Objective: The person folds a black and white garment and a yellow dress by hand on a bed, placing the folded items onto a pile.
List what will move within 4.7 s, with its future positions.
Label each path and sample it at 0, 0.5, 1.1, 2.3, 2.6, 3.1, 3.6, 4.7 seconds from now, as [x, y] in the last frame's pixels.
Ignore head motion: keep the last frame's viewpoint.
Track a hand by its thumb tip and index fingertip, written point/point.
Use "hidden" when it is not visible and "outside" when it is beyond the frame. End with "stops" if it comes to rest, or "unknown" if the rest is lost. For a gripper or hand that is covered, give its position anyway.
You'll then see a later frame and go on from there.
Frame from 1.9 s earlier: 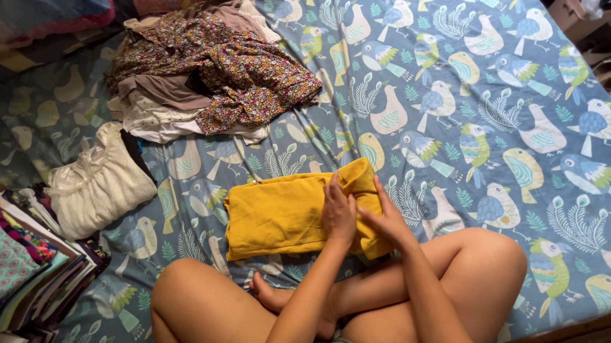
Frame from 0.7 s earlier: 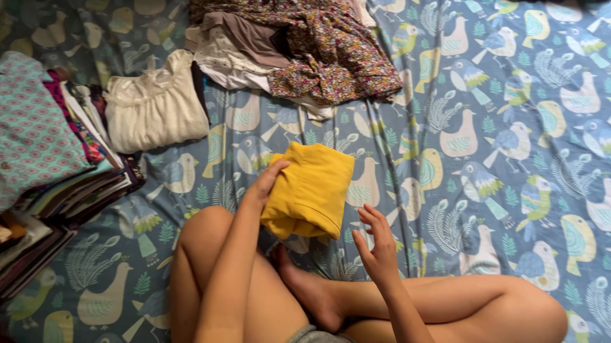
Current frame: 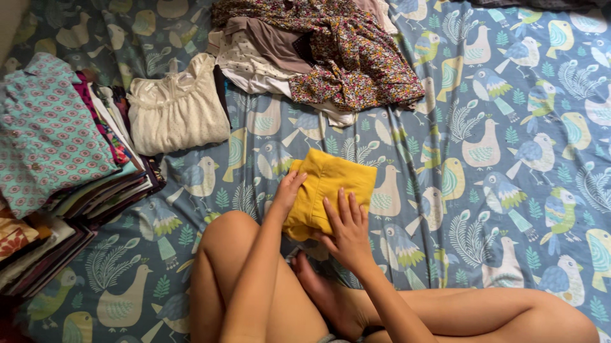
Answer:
left hand: [306, 173]/[313, 171] [294, 177]/[278, 176] [289, 192]/[281, 178] [297, 231]/[280, 224] [324, 207]/[323, 179] [316, 188]/[311, 167] [303, 187]/[298, 170] [299, 187]/[295, 171]
right hand: [318, 232]/[329, 199] [314, 236]/[318, 201] [346, 248]/[350, 229] [333, 248]/[330, 223] [332, 248]/[331, 222] [313, 218]/[318, 197] [324, 200]/[337, 178] [318, 209]/[323, 188]

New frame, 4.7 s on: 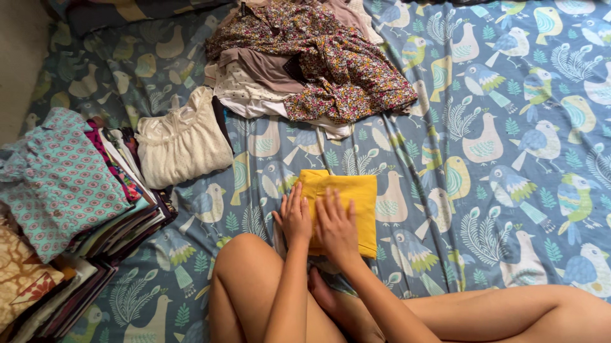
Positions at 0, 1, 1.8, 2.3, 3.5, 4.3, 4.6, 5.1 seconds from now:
yellow dress: [336, 212] [335, 213] [333, 209] [360, 201] [362, 222] stops
left hand: [305, 199]/[299, 184] [302, 199]/[297, 184] [297, 212]/[291, 215] [317, 193]/[341, 196] [331, 187]/[323, 186] [377, 203]/[391, 186] [379, 205]/[390, 195] [390, 201]/[394, 194]
right hand: [324, 219]/[327, 198] [356, 211]/[352, 207] [352, 204]/[349, 194] [358, 247]/[348, 219] [398, 193]/[402, 176] [399, 209]/[396, 195] [403, 206]/[402, 199] [405, 213]/[402, 204]

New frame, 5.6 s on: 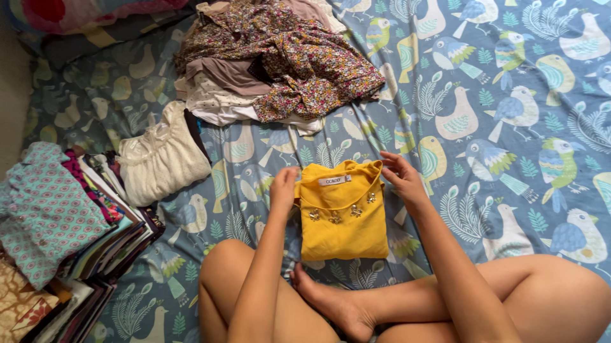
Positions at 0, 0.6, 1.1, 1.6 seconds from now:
left hand: [291, 170]/[292, 167] [308, 174]/[301, 172] [304, 174]/[299, 173] [300, 201]/[294, 199]
right hand: [383, 171]/[381, 155] [380, 168]/[381, 162] [374, 166]/[376, 167] [386, 185]/[389, 181]

